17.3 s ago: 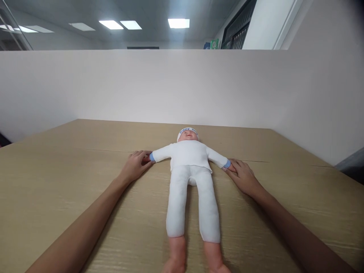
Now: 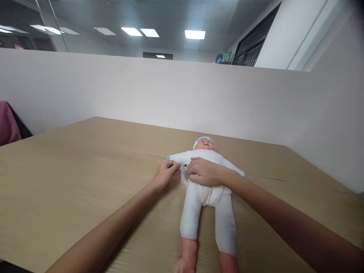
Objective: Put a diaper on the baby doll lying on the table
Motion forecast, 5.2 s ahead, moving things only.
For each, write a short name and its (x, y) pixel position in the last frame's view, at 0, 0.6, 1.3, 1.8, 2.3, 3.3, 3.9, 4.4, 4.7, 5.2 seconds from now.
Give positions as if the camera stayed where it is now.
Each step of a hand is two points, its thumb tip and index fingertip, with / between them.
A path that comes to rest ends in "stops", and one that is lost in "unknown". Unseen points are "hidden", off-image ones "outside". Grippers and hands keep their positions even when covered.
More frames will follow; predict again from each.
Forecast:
left hand: (182, 163)/(174, 172) (201, 161)/(195, 169) (194, 164)/(192, 162) (190, 166)/(188, 163) (208, 204)/(197, 203) (205, 199)/(197, 201) (206, 195)/(193, 188) (207, 195)/(194, 186) (205, 194)/(191, 182) (206, 197)/(198, 191)
right hand: (190, 178)/(190, 185) (201, 160)/(205, 168) (203, 165)/(209, 170) (215, 165)/(212, 161) (221, 210)/(221, 215) (219, 216)/(216, 209) (216, 210)/(215, 208) (213, 218)/(214, 203) (220, 204)/(226, 196) (222, 204)/(221, 202)

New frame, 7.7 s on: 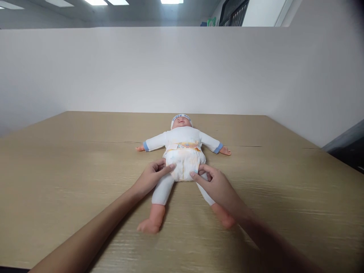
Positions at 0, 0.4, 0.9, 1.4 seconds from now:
left hand: (176, 165)/(174, 171) (173, 161)/(172, 170) (172, 160)/(167, 170) (170, 160)/(163, 167)

